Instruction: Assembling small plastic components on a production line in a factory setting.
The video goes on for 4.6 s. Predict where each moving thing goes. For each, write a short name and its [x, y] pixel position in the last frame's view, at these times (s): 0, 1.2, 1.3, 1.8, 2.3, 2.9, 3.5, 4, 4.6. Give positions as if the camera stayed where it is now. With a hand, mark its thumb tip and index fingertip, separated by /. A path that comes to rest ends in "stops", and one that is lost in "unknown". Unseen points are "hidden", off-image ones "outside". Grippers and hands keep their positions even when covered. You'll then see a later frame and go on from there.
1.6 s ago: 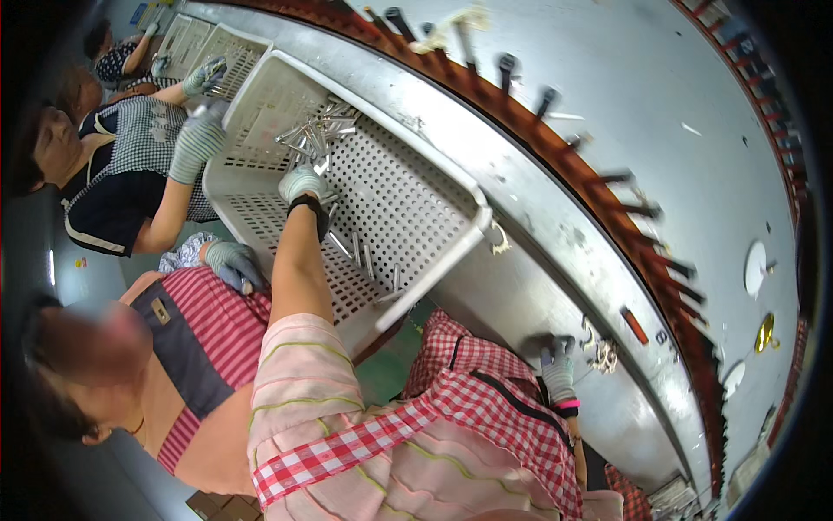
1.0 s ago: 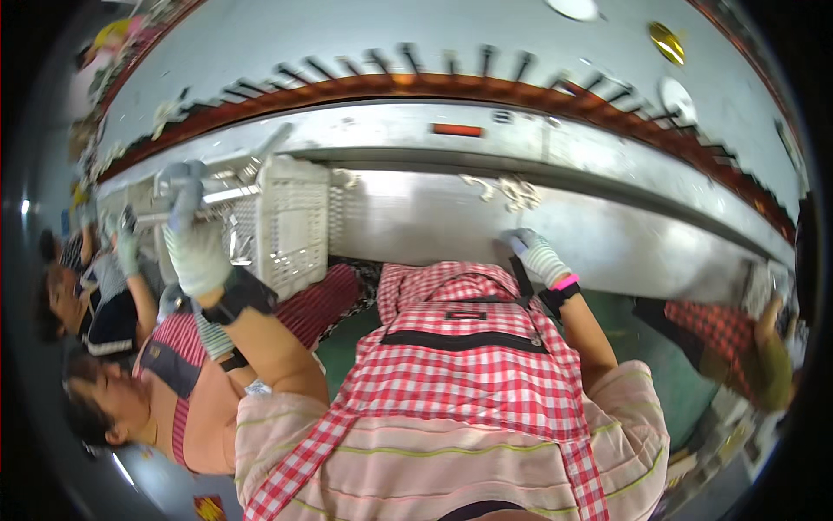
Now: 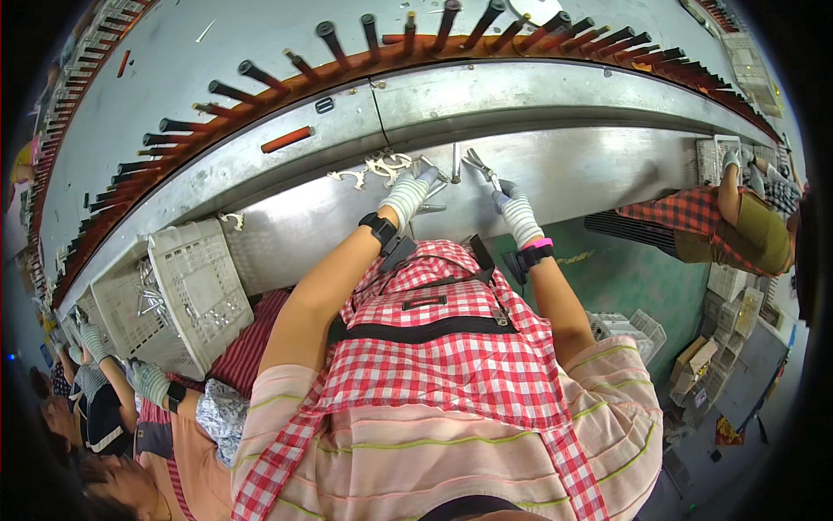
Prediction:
bunch of metal tubes: [449, 175] [441, 152] [443, 150] [433, 156] [428, 149] stops
cream curved plastic piece: [346, 176] [346, 176] [346, 176] [346, 176] [346, 176] [340, 187] [385, 188] [374, 183] [390, 203]
silver metal tube: hidden [492, 178] [485, 174] [462, 162] [473, 168] [455, 177] [413, 219] [478, 226] [419, 216]
left hand: [440, 171]/[428, 171] [437, 161]/[421, 170] [442, 148]/[442, 162] [381, 146]/[418, 143] [348, 168]/[374, 164] [340, 198]/[333, 194] [387, 208]/[386, 187] [384, 212]/[381, 174] [403, 238]/[394, 191]
right hand: [493, 190]/[492, 183] [481, 183]/[481, 191] [473, 185]/[467, 188] [457, 174]/[455, 158] [474, 180]/[472, 166] [446, 191]/[440, 189] [423, 224]/[411, 200] [457, 229]/[453, 196] [431, 234]/[427, 218]

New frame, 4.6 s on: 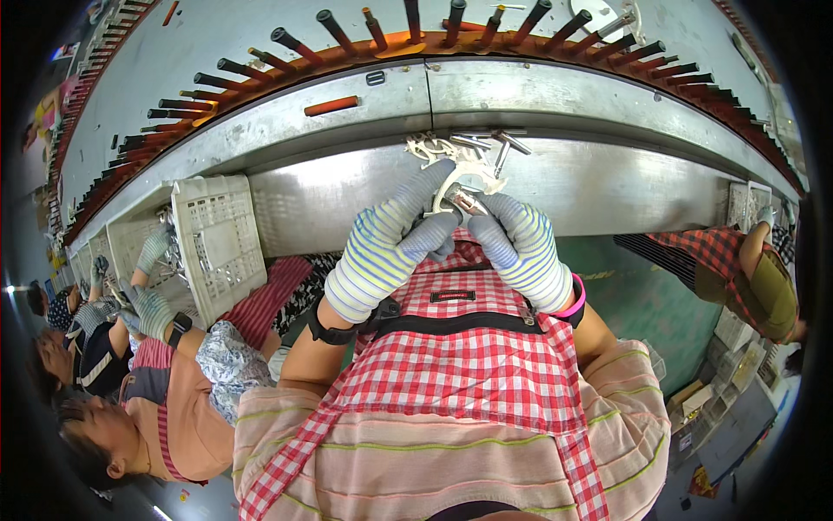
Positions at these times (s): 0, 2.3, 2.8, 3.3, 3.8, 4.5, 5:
cream curved plastic piece: [461, 176] hidden hidden [413, 128] [404, 99] [423, 106] [426, 105]
silver metal tube: [466, 203] hidden [470, 152] [455, 127] [437, 144] [438, 139] [436, 137]
left hand: [448, 223]/[445, 172] [440, 152]/[433, 149] [408, 144]/[403, 140] [418, 159]/[417, 136] [396, 142]/[394, 104] [412, 152]/[410, 115] [404, 148]/[409, 101]
right hand: [475, 224]/[473, 206] [463, 195]/[462, 179] [470, 159]/[470, 156] [442, 130]/[451, 136] [448, 158]/[442, 134] [443, 153]/[445, 137] [442, 154]/[441, 140]

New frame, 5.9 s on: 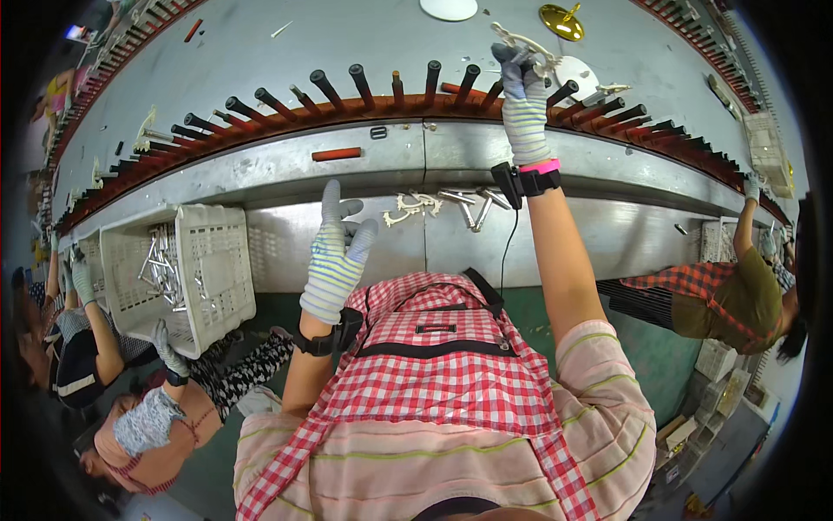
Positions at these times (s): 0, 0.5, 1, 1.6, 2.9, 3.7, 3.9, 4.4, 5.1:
cream curved plastic piece: [525, 46] [425, 54] [425, 54] [425, 54] [425, 54] hidden hidden hidden hidden
silver metal tube: [519, 65] [426, 72] [426, 72] [426, 72] hidden hidden hidden hidden hidden
cream curved plastic piece: [396, 216] [394, 216] [378, 218] [437, 220] [443, 198] [457, 197] [457, 199] [459, 198] [470, 162]
silver metal tube: hidden hidden hidden [449, 212] [479, 187] [447, 217] [449, 219] [452, 221] [468, 173]
metal tube with brass-colored end: hidden hidden hidden [430, 201] [408, 190] [408, 183] [411, 184] [414, 187] [333, 178]
left hand: [372, 225]/[333, 183] [392, 228]/[389, 210] [380, 230]/[376, 221] [433, 238]/[435, 226] [413, 216]/[417, 208] [424, 227]/[429, 200] [425, 227]/[430, 201] [429, 233]/[435, 204] [358, 216]/[356, 178]
right hand: [509, 63]/[508, 50] [447, 177]/[447, 166] [455, 209]/[454, 199] [462, 214]/[451, 228] [479, 209]/[472, 195] [455, 232]/[449, 211] [455, 233]/[449, 215] [458, 231]/[450, 215] [469, 182]/[461, 168]

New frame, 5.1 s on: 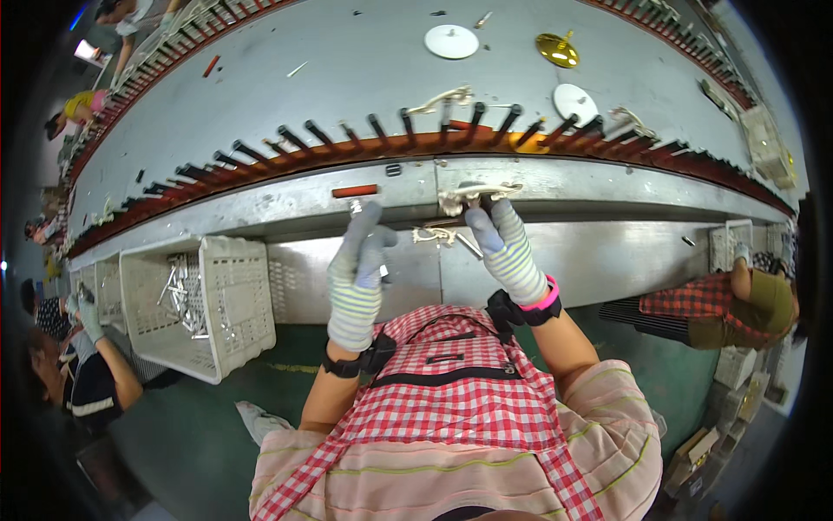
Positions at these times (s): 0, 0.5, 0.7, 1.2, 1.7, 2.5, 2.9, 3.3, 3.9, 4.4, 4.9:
cream curved plastic piece: [475, 194] [506, 91] [462, 98] [462, 98] [462, 98] [462, 98] [462, 98] hidden hidden hidden hidden
silver metal tube: [474, 204] [500, 105] [452, 115] [452, 115] [452, 115] [452, 115] [452, 115] hidden hidden hidden hidden
metal tube with brass-colored end: [357, 210] [370, 249] [385, 248] [497, 195] [521, 252] [529, 252] [533, 281] [537, 286] [542, 283] [544, 280] [544, 260]
cream curved plastic piece: [433, 236] [433, 236] [433, 236] [433, 236] [433, 236] [435, 210] [476, 231] [477, 235] [486, 240] [488, 240] [474, 225]
silver metal tube: hidden hidden hidden hidden [483, 250] [494, 241] [485, 256] [487, 260] [488, 270] [484, 269] [484, 249]
left hand: [379, 243]/[376, 211] [378, 267]/[348, 221] [390, 268]/[341, 213] [359, 212]/[379, 187] [413, 226]/[409, 221] [424, 222]/[425, 225] [463, 262]/[468, 223] [466, 270]/[472, 226] [465, 271]/[478, 235] [474, 280]/[480, 232] [475, 273]/[466, 207]
right hand: [475, 213]/[468, 201] [490, 103]/[488, 100] [461, 138]/[461, 125] [478, 205]/[466, 203] [504, 259]/[500, 259] [508, 259]/[501, 254] [503, 277]/[497, 261] [504, 282]/[495, 265] [505, 287]/[492, 277] [506, 284]/[490, 279] [511, 259]/[492, 259]

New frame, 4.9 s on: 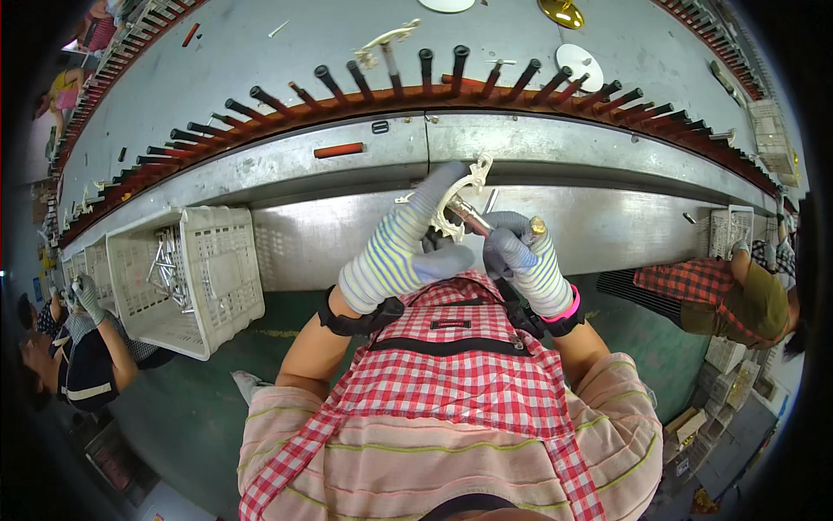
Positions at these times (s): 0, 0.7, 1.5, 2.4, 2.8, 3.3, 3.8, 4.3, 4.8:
metal tube with brass-colored end: [535, 229] [537, 214] [529, 205] [531, 189] [477, 203] [490, 206] [505, 174] [495, 207] [481, 206]
cream curved plastic piece: [457, 190] [458, 182] [454, 177] [306, 58] [258, 79] [258, 79] [258, 79] [258, 79] hidden
silver metal tube: [470, 216] [472, 208] [465, 202] [317, 77] [274, 88] [274, 88] [274, 88] [274, 88] hidden
cream curved plastic piece: [417, 195] [417, 195] [417, 195] [417, 195] [417, 195] [422, 195] [468, 184] [466, 171] [487, 189]
left hand: [460, 242]/[450, 170] [465, 239]/[449, 156] [460, 237]/[452, 171] [331, 64]/[327, 63] [294, 103]/[277, 96] [405, 210]/[399, 199] [456, 222]/[447, 194] [456, 217]/[441, 169] [468, 235]/[467, 179]
right hand: [499, 228]/[478, 227] [503, 217]/[480, 220] [499, 209]/[477, 223] [506, 199]/[495, 178] [473, 212]/[471, 200] [480, 225]/[472, 208] [488, 196]/[479, 191] [495, 226]/[490, 197] [488, 228]/[482, 212]

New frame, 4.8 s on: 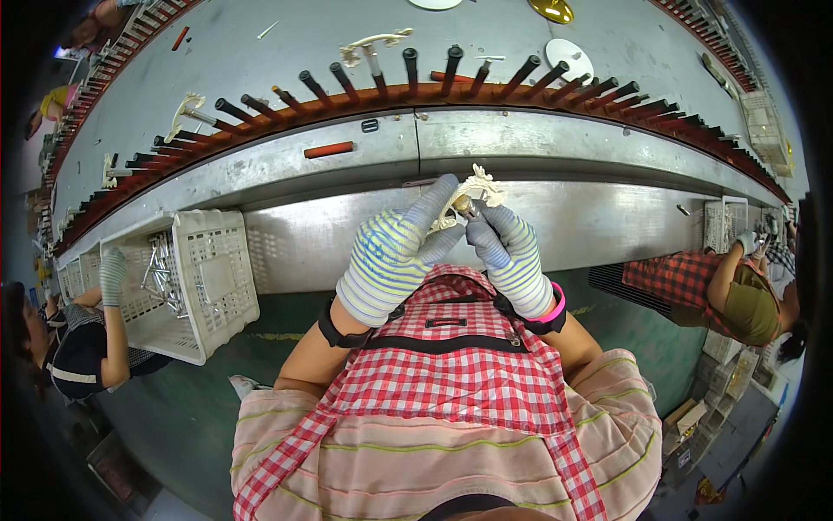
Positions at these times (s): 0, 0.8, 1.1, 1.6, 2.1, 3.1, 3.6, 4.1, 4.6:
metal tube with brass-colored end: [465, 206] [469, 212] [467, 212] [471, 202] [519, 54] hidden hidden hidden hidden
cream curved plastic piece: [469, 190] [478, 196] [477, 193] [482, 185] [524, 37] hidden hidden hidden hidden
left hand: [452, 235]/[449, 180] [455, 237]/[457, 186] [457, 238]/[457, 189] [471, 244]/[462, 173] [392, 227]/[322, 165] [136, 326]/[137, 312] [171, 237]/[152, 236] [173, 235]/[165, 236] [175, 236]/[172, 236]
right hand: [472, 228]/[466, 212] [478, 227]/[465, 218] [475, 227]/[465, 221] [477, 216]/[465, 205] [517, 60]/[506, 42] [418, 232]/[419, 214] [430, 287]/[439, 274] [471, 281]/[474, 277] [436, 243]/[439, 239]

